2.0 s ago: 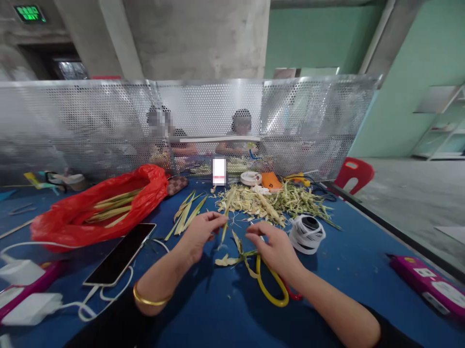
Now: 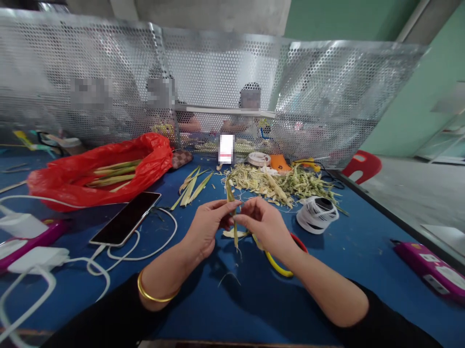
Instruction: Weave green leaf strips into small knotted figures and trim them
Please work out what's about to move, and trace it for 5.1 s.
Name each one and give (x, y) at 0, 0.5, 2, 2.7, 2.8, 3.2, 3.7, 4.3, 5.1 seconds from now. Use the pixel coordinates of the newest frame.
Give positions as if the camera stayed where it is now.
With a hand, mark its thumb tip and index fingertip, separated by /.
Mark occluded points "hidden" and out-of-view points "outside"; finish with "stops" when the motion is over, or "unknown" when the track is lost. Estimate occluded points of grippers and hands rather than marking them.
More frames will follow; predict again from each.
green leaf strip: (233, 213) (235, 207) (232, 208) (234, 206) (234, 209) (240, 207) (248, 215) (229, 207) (229, 186)
scissors with red and yellow handles: (280, 259) (280, 259) (280, 259) (280, 259) (280, 259) (280, 259) (280, 259) (272, 235) (284, 203)
left hand: (242, 205)/(241, 209) (235, 200)/(235, 204) (239, 204)/(237, 210) (237, 200)/(234, 206) (241, 203)/(238, 209) (228, 195)/(233, 204) (251, 216)/(252, 222) (237, 201)/(237, 206) (237, 175)/(236, 178)
right hand: (236, 216)/(243, 214) (240, 211)/(243, 220) (243, 213)/(248, 224) (246, 210)/(249, 220) (248, 212)/(251, 222) (256, 203)/(262, 216) (253, 211)/(253, 219) (288, 251)/(281, 236) (270, 210)/(273, 191)

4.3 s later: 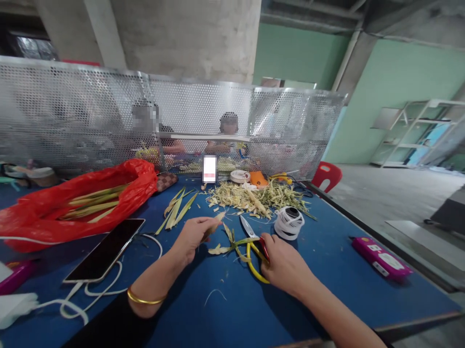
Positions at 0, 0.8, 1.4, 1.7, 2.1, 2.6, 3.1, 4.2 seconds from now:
green leaf strip: (214, 225) (214, 205) (224, 210) (225, 212) (222, 213) (227, 221) (245, 230) (244, 217)
scissors with red and yellow handles: (254, 247) (259, 215) (254, 220) (253, 221) (253, 221) (256, 207) (260, 213) (265, 211)
left hand: (221, 220)/(221, 224) (221, 195)/(220, 197) (230, 201)/(230, 204) (234, 205)/(233, 207) (233, 203)/(231, 206) (238, 193)/(234, 199) (246, 203)/(243, 208) (241, 219)/(239, 221)
right hand: (270, 261)/(263, 248) (250, 224)/(252, 207) (247, 228)/(245, 216) (245, 229)/(244, 223) (244, 226)/(247, 224) (248, 217)/(248, 209) (245, 222)/(249, 215) (250, 215)/(253, 208)

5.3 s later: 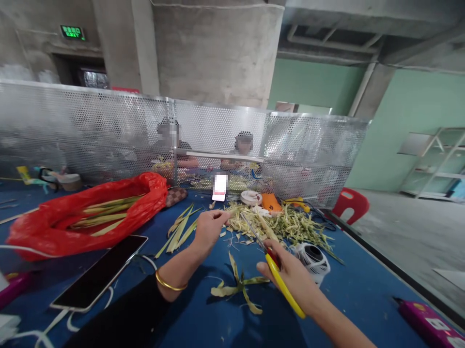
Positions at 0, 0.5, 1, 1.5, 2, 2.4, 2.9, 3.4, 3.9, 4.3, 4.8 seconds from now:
green leaf strip: (227, 217) (239, 233) (229, 233) (223, 270) (232, 281) (233, 283) (236, 279) (238, 270) (242, 266) (243, 262) (245, 264)
scissors with red and yellow handles: (275, 265) (271, 262) (271, 266) (267, 269) (261, 263) stops
left hand: (230, 213)/(230, 225) (244, 227)/(243, 237) (240, 223)/(238, 230) (238, 256)/(236, 259) (245, 272)/(237, 283) (238, 265)/(234, 282) (238, 261)/(243, 277) (248, 276)/(245, 287) (249, 279)/(244, 286) (248, 277)/(244, 281) (255, 285)/(249, 284)
right hand: (259, 263)/(260, 247) (255, 258)/(257, 260) (266, 260)/(269, 254) (272, 270)/(272, 264) (233, 314)/(226, 313) (248, 308)/(234, 311) (248, 301)/(239, 307) (252, 291)/(244, 296) (254, 290)/(245, 298) (253, 281)/(253, 291) (252, 282)/(258, 290)

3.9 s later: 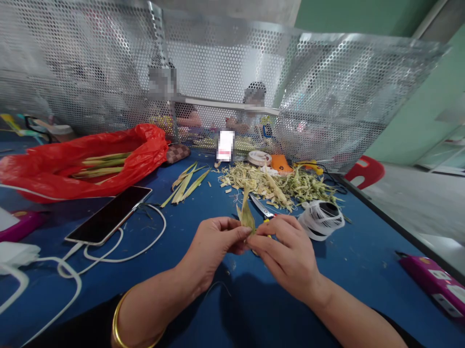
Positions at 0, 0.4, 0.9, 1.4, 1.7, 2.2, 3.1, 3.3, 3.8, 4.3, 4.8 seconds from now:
left hand: (254, 228)/(248, 234) (253, 226)/(248, 229) (260, 233)/(253, 233) (257, 227)/(254, 237) (259, 230)/(254, 242) (253, 224)/(249, 239) (253, 233)/(253, 241) (253, 233)/(251, 241) (256, 229)/(255, 242) stops
right hand: (259, 237)/(250, 244) (258, 230)/(258, 239) (256, 231)/(262, 237) (256, 228)/(262, 238) (256, 229)/(261, 239) (259, 226)/(261, 230) (258, 232)/(254, 236) (256, 233)/(253, 237) (258, 228)/(259, 237) (260, 229)/(263, 241) (256, 229)/(258, 233)

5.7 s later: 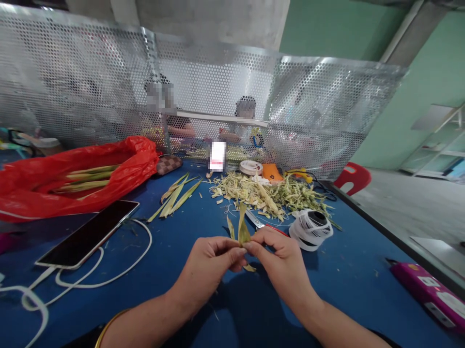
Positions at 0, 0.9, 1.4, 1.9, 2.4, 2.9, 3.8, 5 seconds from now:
left hand: (249, 248)/(249, 257) (244, 247)/(239, 258) (246, 244)/(240, 258) (241, 238)/(235, 253) (240, 246)/(238, 254) (243, 244)/(239, 256) (243, 246)/(244, 251) (242, 244)/(239, 251)
right hand: (247, 241)/(250, 256) (245, 242)/(248, 253) (247, 240)/(251, 253) (252, 238)/(250, 234) (254, 243)/(242, 249) (253, 242)/(245, 250) (248, 240)/(247, 234) (253, 243)/(243, 249)

